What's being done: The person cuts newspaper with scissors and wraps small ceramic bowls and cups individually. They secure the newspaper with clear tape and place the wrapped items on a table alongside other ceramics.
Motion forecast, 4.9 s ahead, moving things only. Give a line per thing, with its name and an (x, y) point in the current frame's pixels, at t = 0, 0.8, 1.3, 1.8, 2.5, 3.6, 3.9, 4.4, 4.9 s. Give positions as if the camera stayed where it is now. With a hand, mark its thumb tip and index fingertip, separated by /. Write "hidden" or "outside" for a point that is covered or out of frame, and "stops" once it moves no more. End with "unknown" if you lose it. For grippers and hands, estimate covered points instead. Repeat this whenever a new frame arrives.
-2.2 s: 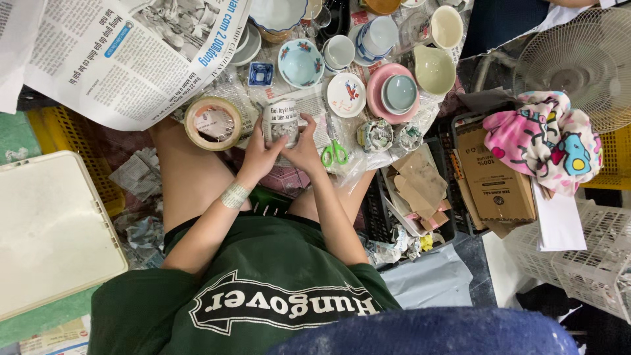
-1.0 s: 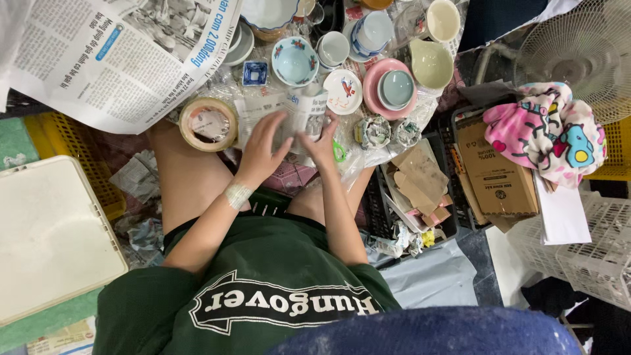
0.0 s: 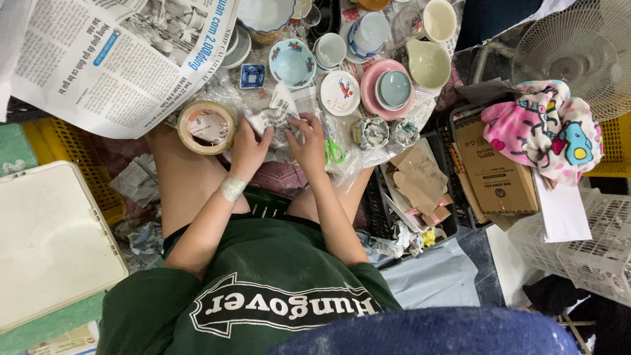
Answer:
small cup wrapped in newspaper: (275, 124) (280, 125) (282, 126) (284, 123) (285, 126) (285, 126) (287, 125) (283, 123) (287, 127)
small cut piece of newspaper: (304, 101) (304, 101) (304, 101) (304, 101) (304, 101) (304, 101) (304, 101) (304, 101) (255, 105)
left hand: (272, 130)/(256, 116) (281, 143)/(268, 127) (276, 140)/(272, 114) (273, 133)/(272, 112) (279, 149)/(275, 114) (290, 147)/(289, 105) (289, 146)/(288, 105) (287, 149)/(271, 101) (280, 152)/(285, 103)
right hand: (286, 133)/(290, 119) (294, 144)/(285, 129) (285, 147)/(279, 127) (311, 125)/(322, 111) (305, 123)/(309, 120) (302, 135)/(300, 120) (309, 145)/(304, 123) (296, 136)/(298, 114) (290, 149)/(303, 115)

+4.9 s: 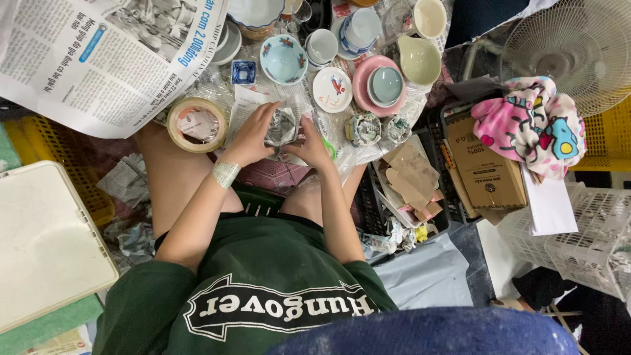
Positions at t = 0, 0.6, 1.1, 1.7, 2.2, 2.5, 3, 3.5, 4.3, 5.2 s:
small cup wrapped in newspaper: (281, 126) (269, 123) (270, 126) (268, 129) (269, 123) (269, 122) (274, 130) (278, 128) (277, 131) (274, 132)
small cut piece of newspaper: (250, 105) (247, 111) (232, 126) (231, 127) (236, 115) (247, 113) (259, 117) (270, 124) (275, 127) (261, 124)
left hand: (274, 151)/(278, 101) (264, 149)/(246, 104) (234, 149)/(225, 147) (234, 147)/(236, 151) (241, 118)/(236, 115) (258, 126)/(255, 116) (264, 133)/(266, 111) (273, 129)/(262, 101) (262, 133)/(260, 97) (264, 132)/(263, 128)
right hand: (284, 148)/(297, 113) (281, 156)/(277, 108) (256, 142)/(278, 113) (260, 148)/(268, 116) (260, 151)/(255, 117) (261, 150)/(259, 117) (265, 143)/(280, 113) (298, 139)/(308, 120) (276, 149)/(279, 139) (268, 118)/(267, 105)

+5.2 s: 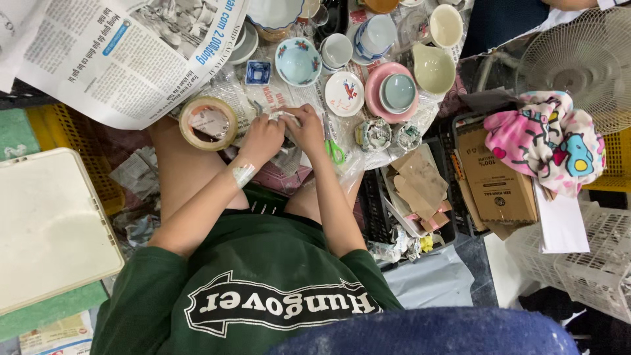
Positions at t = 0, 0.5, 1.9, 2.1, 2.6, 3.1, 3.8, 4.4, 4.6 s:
small cup wrapped in newspaper: (287, 132) (280, 135) (283, 133) (284, 133) (283, 130) (288, 132) (293, 121) (295, 121) (298, 117)
small cut piece of newspaper: (282, 118) (275, 127) (274, 128) (276, 127) (278, 124) (286, 126) (284, 110) (288, 107) (291, 105)
left hand: (277, 132)/(276, 128) (258, 140)/(270, 129) (263, 140)/(266, 141) (275, 142)/(268, 140) (278, 133)/(267, 133) (282, 128)/(276, 137) (276, 120)/(264, 125) (281, 118)/(275, 116) (283, 119)/(274, 116)
right hand: (282, 118)/(282, 106) (288, 119)/(288, 108) (288, 118)/(282, 109) (287, 121)/(280, 111) (284, 128)/(283, 114) (299, 122)/(289, 111) (310, 141)/(333, 126) (310, 134)/(314, 125) (313, 129)/(316, 118)

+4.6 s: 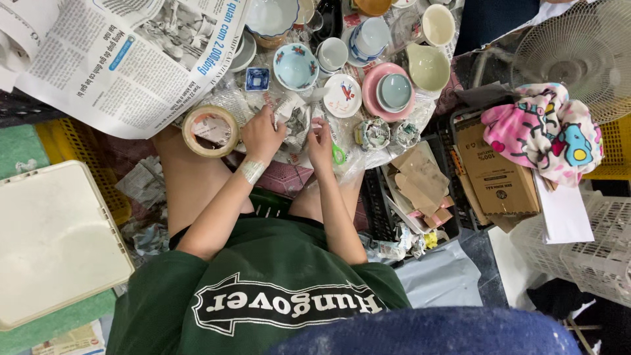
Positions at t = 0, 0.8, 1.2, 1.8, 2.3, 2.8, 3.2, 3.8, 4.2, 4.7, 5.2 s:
small cup wrapped in newspaper: (294, 120) (303, 115) (301, 121) (292, 131) (271, 151) (282, 157) (297, 164) stops
roll of clear yellowish tape: (210, 131) (210, 131) (210, 131) (210, 131) (205, 137) (241, 112) (270, 83) (319, 98) (310, 95) (303, 117) (297, 91)
small cut piece of newspaper: (287, 108) (300, 110) hidden hidden hidden hidden hidden hidden hidden hidden hidden
left hand: (280, 123)/(271, 120) (290, 119)/(290, 97) (300, 120)/(298, 106) (292, 122)/(290, 108) (232, 168)/(229, 129) (257, 133)/(209, 90) (274, 95)/(245, 73) (305, 111)/(298, 67) (317, 123)/(281, 82) (324, 153)/(289, 87) (310, 135)/(262, 81)
right hand: (310, 132)/(313, 120) (313, 124)/(314, 119) (309, 128)/(305, 115) (303, 120)/(306, 114) (283, 131)/(278, 128) (258, 132)/(258, 99) (298, 134)/(303, 107) (335, 124)/(357, 89) (329, 114)/(340, 93) (343, 108)/(337, 80) (323, 112)/(333, 81)

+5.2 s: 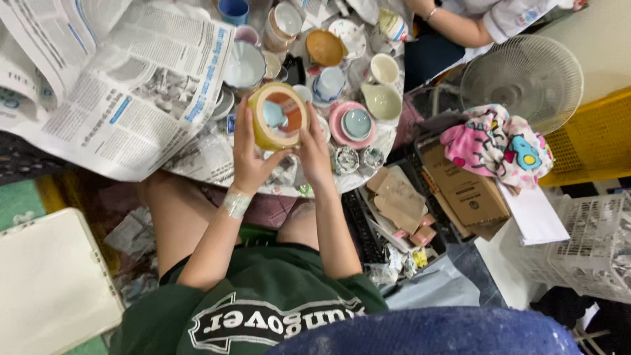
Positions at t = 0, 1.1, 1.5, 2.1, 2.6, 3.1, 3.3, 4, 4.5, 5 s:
roll of clear yellowish tape: (278, 116) (283, 118) (281, 121) (255, 142) (270, 147) (265, 147) (260, 142) stops
left hand: (292, 151)/(247, 107) (253, 133)/(250, 126) (248, 129)/(244, 128) (274, 166)/(227, 118) (271, 152)/(244, 140) (267, 150)/(243, 144) (271, 154)/(246, 142) (271, 153)/(259, 147) (267, 153)/(257, 145) (276, 152)/(262, 145)
right hand: (302, 131)/(308, 106) (310, 132)/(315, 110) (308, 132)/(309, 111) (291, 140)/(282, 132) (305, 141)/(306, 137) (264, 162)/(291, 136) (261, 160)/(289, 132) (269, 164)/(289, 135) (262, 163)/(297, 111) (267, 161)/(290, 119)

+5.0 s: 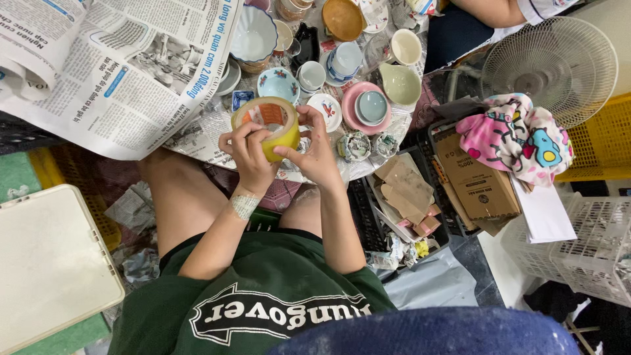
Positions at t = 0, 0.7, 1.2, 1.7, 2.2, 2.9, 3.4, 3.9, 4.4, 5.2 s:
roll of clear yellowish tape: (265, 127) (276, 128) (278, 131) (280, 135) (284, 139) (277, 132) (266, 130) (246, 123) (237, 140) (252, 147)
left hand: (282, 140)/(267, 133) (289, 142)/(277, 131) (296, 146)/(281, 137) (294, 147)/(285, 135) (302, 150)/(284, 140) (288, 140)/(276, 136) (257, 127)/(250, 121) (237, 124)/(227, 119) (246, 146)/(226, 127) (249, 126)/(246, 124)
right hand: (273, 150)/(299, 106) (283, 152)/(320, 115) (287, 154)/(323, 111) (292, 146)/(317, 124) (292, 150)/(320, 125) (311, 132)/(311, 123) (293, 132)/(293, 129) (257, 148)/(255, 151) (256, 135)/(256, 135) (256, 130)/(258, 123)

